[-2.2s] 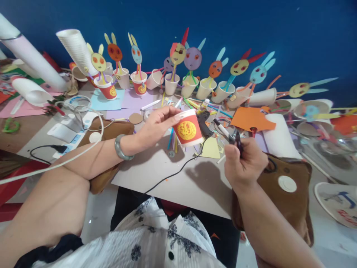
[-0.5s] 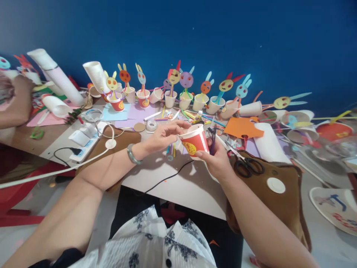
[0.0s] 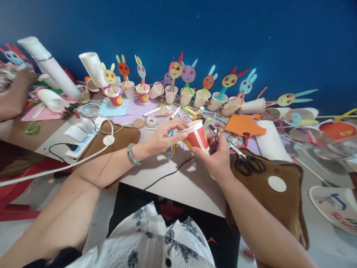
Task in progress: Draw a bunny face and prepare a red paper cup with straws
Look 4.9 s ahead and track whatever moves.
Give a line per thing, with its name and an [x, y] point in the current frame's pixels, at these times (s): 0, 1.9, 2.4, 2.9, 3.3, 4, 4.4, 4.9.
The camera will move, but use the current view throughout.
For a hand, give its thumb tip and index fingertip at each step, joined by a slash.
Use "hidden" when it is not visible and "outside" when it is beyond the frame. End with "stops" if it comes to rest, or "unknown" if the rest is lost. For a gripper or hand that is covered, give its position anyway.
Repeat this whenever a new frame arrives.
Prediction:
red paper cup with gold emblem: [196, 137] [199, 135] [192, 139] [194, 136] [194, 134] [195, 136] [195, 139] [191, 146]
small dark purple snips: [215, 141] [211, 152] [214, 142] [204, 147] stops
left hand: [189, 134]/[186, 135] [177, 114]/[187, 123] [188, 132]/[188, 132] [190, 136]/[182, 138] [191, 138]/[185, 142] stops
right hand: [190, 147]/[205, 140] [214, 134]/[198, 135] [192, 148]/[206, 143] [197, 147]/[203, 151] [195, 148]/[200, 149] [197, 148]/[202, 151] [198, 148]/[202, 151] [200, 149]/[204, 155]

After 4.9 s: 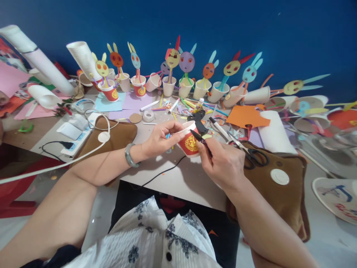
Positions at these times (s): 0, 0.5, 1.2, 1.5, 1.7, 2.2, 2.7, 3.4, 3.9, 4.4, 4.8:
red paper cup with gold emblem: [189, 140] [187, 141] [187, 143] [187, 144] [186, 144] [179, 148] [178, 150] [175, 155] [176, 155] [174, 158] [164, 129]
small dark purple snips: [202, 142] [202, 143] [203, 143] [202, 143] [203, 143] [201, 144] [203, 145] [201, 149] [200, 148] [200, 149] [219, 127]
left hand: [187, 133]/[183, 135] [186, 133]/[184, 135] [186, 134]/[184, 136] [187, 133]/[183, 135] [187, 132]/[182, 135] [185, 132]/[179, 135] [185, 133]/[178, 135] [184, 138]/[178, 139] [183, 139]/[177, 139] [182, 142]/[177, 141] [177, 112]/[165, 112]
right hand: [199, 143]/[203, 150] [198, 144]/[203, 146] [197, 144]/[203, 147] [198, 144]/[204, 150] [198, 143]/[205, 150] [197, 145]/[204, 148] [197, 146]/[205, 151] [196, 150]/[206, 155] [197, 150]/[206, 156] [198, 151]/[205, 157] [210, 126]/[217, 134]

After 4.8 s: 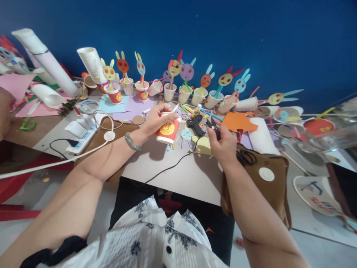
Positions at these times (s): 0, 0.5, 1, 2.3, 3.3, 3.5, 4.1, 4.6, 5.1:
red paper cup with gold emblem: [168, 130] [164, 112] [164, 114] [168, 129] [186, 137] [187, 138] [184, 140] [186, 135] [187, 137]
small dark purple snips: [215, 130] [192, 153] [193, 158] stops
bunch of colored straws: [175, 141] [175, 141] [175, 141] [203, 117] [209, 114] [207, 117] [217, 120] [220, 122] [210, 127]
left hand: [181, 115]/[169, 115] [159, 93]/[154, 109] [160, 94]/[157, 107] [168, 111]/[164, 119] [180, 142]/[180, 142] [180, 144]/[180, 144] [186, 154]/[192, 124] [185, 147]/[189, 119] [190, 150]/[190, 124]
right hand: [208, 129]/[214, 136] [188, 156]/[195, 160] [188, 143]/[192, 147] [201, 117]/[206, 122] [204, 116]/[205, 120] [198, 117]/[198, 122] [204, 119]/[204, 123] [202, 122]/[203, 125] [191, 126]/[192, 130]

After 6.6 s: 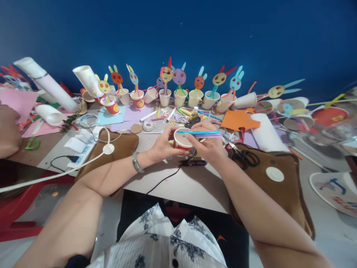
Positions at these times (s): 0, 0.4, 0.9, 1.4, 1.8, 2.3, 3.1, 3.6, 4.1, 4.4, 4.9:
red paper cup with gold emblem: [183, 141] [183, 141] [185, 144] [188, 150] [187, 149] [186, 150] [183, 149] [184, 145] [182, 146] [182, 143] [180, 144]
bunch of colored straws: [201, 134] [201, 135] [200, 135] [201, 134] [197, 134] [192, 130] [181, 128] [184, 131] [181, 133] [175, 127] [173, 126]
left hand: [190, 153]/[180, 132] [189, 154]/[180, 131] [189, 158]/[184, 134] [182, 141]/[185, 142] [182, 140]/[179, 141] [178, 140]/[185, 137] [184, 141]/[178, 141] [178, 145]/[181, 142] [180, 147]/[180, 145] [184, 143]/[182, 135] [183, 138]/[182, 139]
right hand: [186, 133]/[190, 136] [186, 134]/[188, 136] [183, 137]/[182, 138] [184, 138]/[187, 143] [189, 140]/[189, 139] [186, 137]/[193, 142] [183, 162]/[181, 136] [178, 154]/[176, 135] [176, 155]/[174, 139] [177, 155]/[174, 134] [174, 157]/[173, 135]

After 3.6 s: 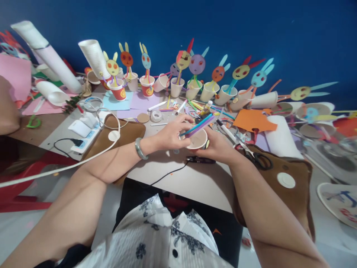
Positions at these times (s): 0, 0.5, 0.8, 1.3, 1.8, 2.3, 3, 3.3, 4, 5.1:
red paper cup with gold emblem: [196, 140] [194, 141] [195, 138] [193, 139] [192, 139] [191, 140] [191, 139] [191, 139] [192, 140] [188, 135]
bunch of colored straws: [199, 125] [194, 127] [190, 120] [188, 118] [190, 122] [191, 122] [182, 125] [182, 126] [194, 132] [191, 115]
left hand: [190, 140]/[193, 137] [192, 142]/[191, 140] [198, 139]/[195, 130] [199, 133]/[196, 134] [199, 138]/[196, 139] [198, 137]/[191, 138] [193, 136]/[197, 126] [194, 136]/[197, 133] [194, 139]/[197, 138] [192, 123]/[187, 125]
right hand: [189, 149]/[187, 129] [187, 150]/[186, 133] [187, 150]/[186, 128] [184, 152]/[185, 128] [183, 151]/[184, 130] [183, 152]/[184, 130] [182, 151]/[182, 130] [182, 151]/[182, 130] [181, 151]/[182, 130] [182, 145]/[185, 125]

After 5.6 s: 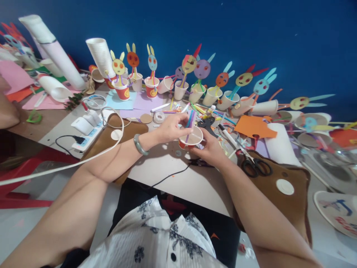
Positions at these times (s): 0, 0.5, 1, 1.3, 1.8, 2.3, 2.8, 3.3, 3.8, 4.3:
right hand: [185, 147]/[188, 129] [193, 142]/[196, 132] [200, 136]/[197, 138] [199, 137]/[196, 138] [198, 140]/[196, 143] [197, 140]/[194, 143] [199, 143]/[193, 138] [195, 139]/[193, 141] stops

